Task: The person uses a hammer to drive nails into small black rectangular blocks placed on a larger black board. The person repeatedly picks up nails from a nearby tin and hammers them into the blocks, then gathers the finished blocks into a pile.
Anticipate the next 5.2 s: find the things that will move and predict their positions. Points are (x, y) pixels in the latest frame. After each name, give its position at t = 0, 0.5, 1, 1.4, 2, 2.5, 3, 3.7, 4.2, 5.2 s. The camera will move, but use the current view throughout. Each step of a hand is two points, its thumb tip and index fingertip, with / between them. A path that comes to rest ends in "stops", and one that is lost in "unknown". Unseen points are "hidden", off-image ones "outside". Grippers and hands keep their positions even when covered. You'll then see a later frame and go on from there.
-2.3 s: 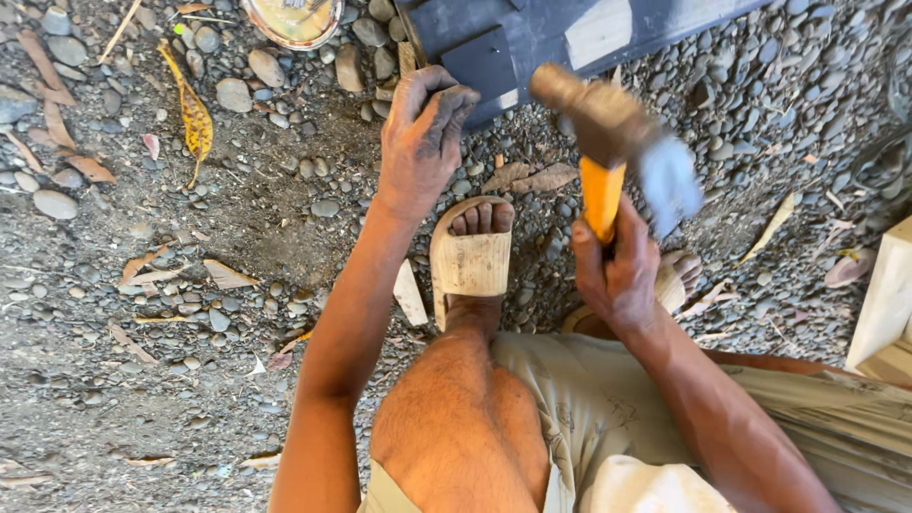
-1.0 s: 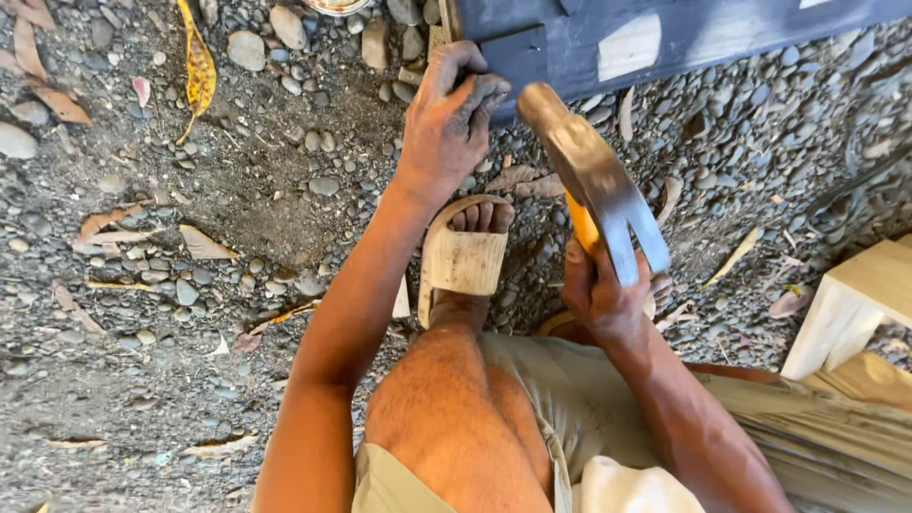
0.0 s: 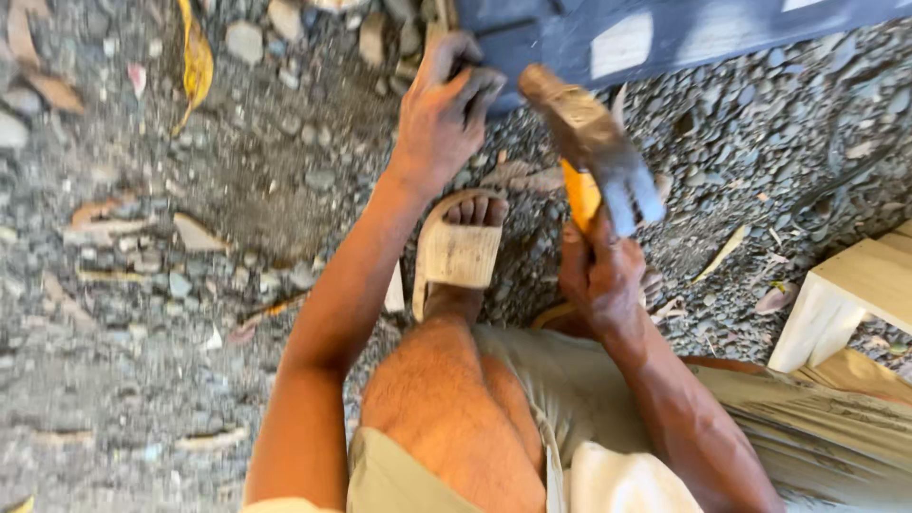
claw hammer with orange handle: (587, 178) (647, 172) (694, 170) (678, 178) (674, 191) (675, 184) (686, 167) (679, 154) (671, 158) (666, 161)
small black rectangular block: (510, 54) (505, 71) outside outside outside outside outside outside outside hidden
small black rectangular block: hidden hidden hidden hidden hidden outside (562, 80) (520, 78) stops
left hand: (491, 96)/(489, 84) (508, 111)/(509, 36) outside outside outside outside (579, 115)/(602, 49) outside outside (512, 113)/(517, 95)
right hand: (567, 225)/(577, 199) (630, 200)/(637, 179) (670, 180)/(664, 170) (660, 187)/(654, 175) (660, 203)/(646, 189) (649, 200)/(645, 189) (679, 178)/(662, 175) (664, 175)/(651, 162) (655, 175)/(645, 167) (652, 183)/(643, 168)

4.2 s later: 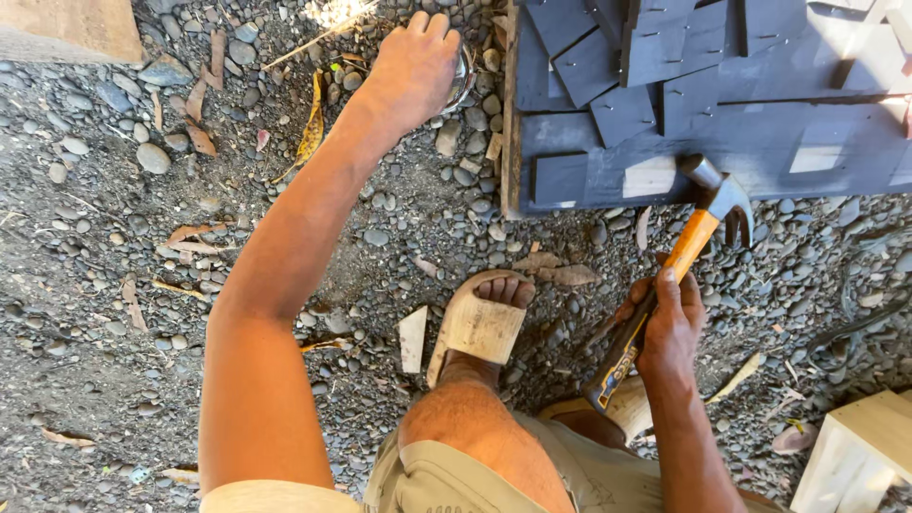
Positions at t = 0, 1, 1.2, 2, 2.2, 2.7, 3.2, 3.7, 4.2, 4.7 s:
small metal nail: hidden (546, 185) (552, 187) (548, 190) (539, 182) (538, 183) (531, 180) (532, 182) (551, 173) (566, 149)
left hand: (436, 72)/(444, 46) (552, 197)/(559, 184) (558, 203)/(559, 187) (556, 202)/(551, 181) (543, 187)/(541, 175) (540, 189)/(545, 170) (527, 182)/(535, 173) (530, 184)/(535, 177) (561, 180)/(560, 173) (577, 162)/(575, 151)

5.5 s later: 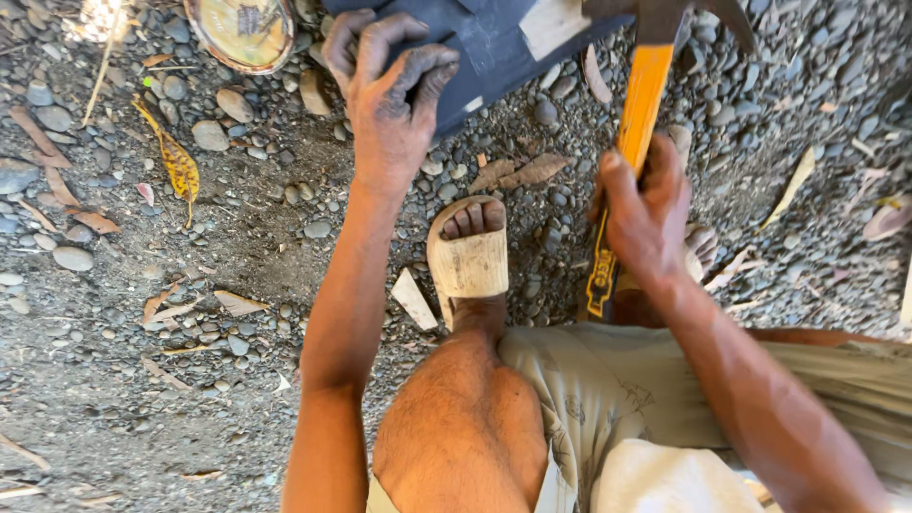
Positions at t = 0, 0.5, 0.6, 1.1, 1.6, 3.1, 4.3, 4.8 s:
claw hammer with orange handle: (640, 114) (546, 143) (569, 158) (574, 158) (531, 128) (615, 123) (620, 122) (620, 116)
small metal nail: (456, 61) hidden hidden hidden hidden (429, 65) stops
small metal nail: hidden hidden hidden hidden hidden hidden (271, 63) (419, 98)
left hand: (459, 69)/(451, 57) (451, 70)/(442, 55) (453, 69)/(443, 60) (451, 74)/(441, 65) (451, 80)/(440, 60) (254, 13)/(242, 7) (263, 61)/(253, 45) (423, 105)/(416, 99)
right hand: (613, 156)/(618, 149) (554, 203)/(575, 151) (560, 209)/(583, 169) (554, 209)/(581, 163) (548, 200)/(564, 153) (607, 144)/(596, 128) (610, 147)/(597, 129) (611, 138)/(603, 116)

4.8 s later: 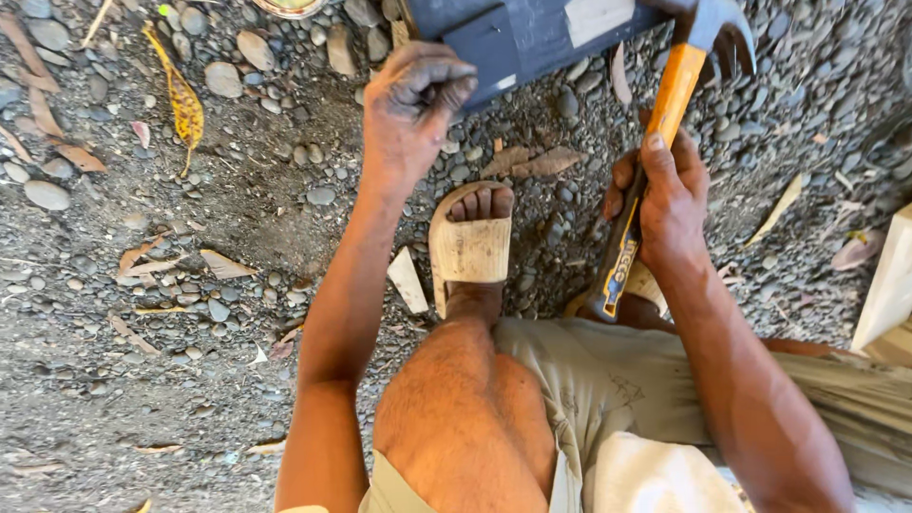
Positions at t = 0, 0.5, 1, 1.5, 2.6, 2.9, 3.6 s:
claw hammer with orange handle: (664, 121) (660, 129) (658, 130) (566, 160) (540, 175) (549, 165) (617, 155)
small black rectangular block: (484, 50) (484, 50) (484, 50) (484, 50) (484, 50) (484, 50) (475, 67)
left hand: (475, 82)/(471, 74) (475, 81)/(469, 72) (474, 85)/(471, 75) (476, 106)/(478, 90) (483, 110)/(477, 98) (480, 113)/(477, 98) (486, 118)/(457, 63)
right hand: (654, 141)/(644, 120) (653, 136)/(640, 119) (629, 168)/(639, 148) (565, 217)/(583, 176) (555, 222)/(561, 186) (561, 221)/(572, 186) (594, 222)/(619, 181)

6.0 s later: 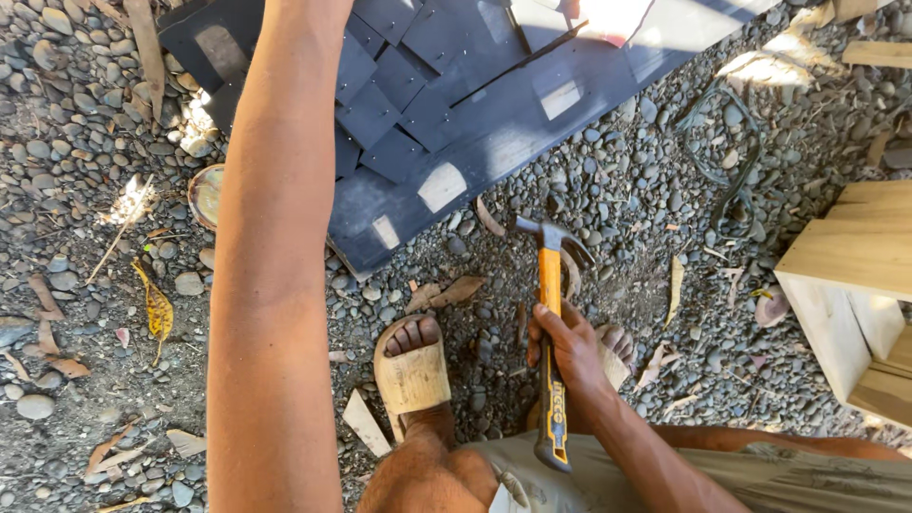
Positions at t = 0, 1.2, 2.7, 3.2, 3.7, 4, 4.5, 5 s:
claw hammer with orange handle: (550, 302) (515, 284) (498, 269) (497, 271) (494, 265) stops
small metal nail: hidden hidden hidden (285, 274) (355, 271) (344, 253) (345, 268) (348, 265)
left hand: (565, 62)/(582, 11) (394, 277)/(357, 236) (233, 229)/(227, 224) (283, 270)/(266, 262) (356, 274)/(354, 265) (346, 257)/(341, 249) (343, 270)/(336, 258) (350, 280)/(338, 258)
right hand: (539, 309)/(535, 313) (505, 310)/(505, 304) (495, 290)/(488, 279) stops

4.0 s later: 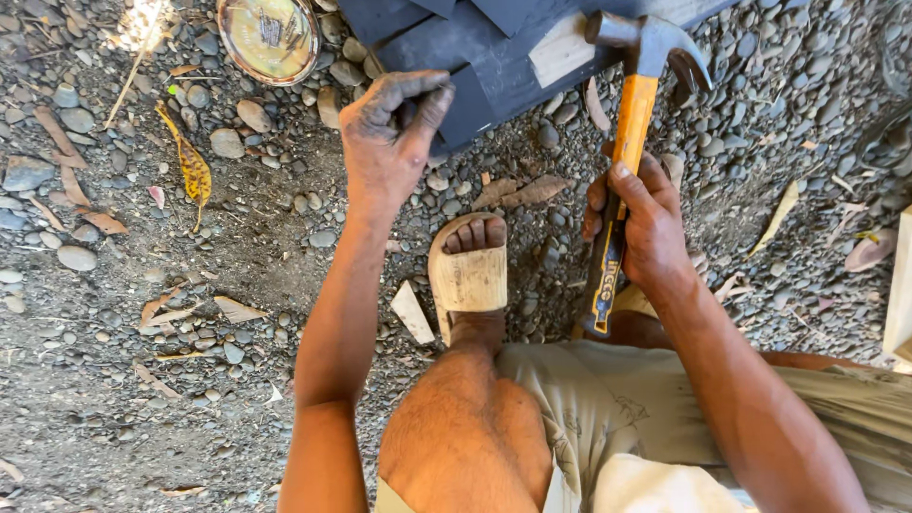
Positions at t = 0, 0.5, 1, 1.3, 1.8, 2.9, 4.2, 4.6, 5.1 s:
claw hammer with orange handle: (630, 140) (636, 136) (637, 134) (635, 136) (634, 141) (636, 139) (578, 185) (586, 181) (550, 158)
small metal nail: (450, 83) (453, 103) (453, 101) (460, 96) (472, 81) hidden hidden hidden hidden
left hand: (451, 89)/(448, 75) (450, 106)/(443, 86) (453, 124)/(442, 89) (461, 98)/(456, 83) (474, 83)/(467, 74) (477, 81)/(473, 74) (469, 92)/(460, 73) (465, 97)/(457, 78) (474, 91)/(463, 61)
right hand: (619, 168)/(607, 153) (621, 166)/(610, 151) (622, 167)/(611, 151) (621, 168)/(610, 154) (620, 170)/(610, 156) (620, 168)/(609, 155) (564, 225)/(579, 191) (557, 221)/(575, 194) (559, 214)/(579, 171)

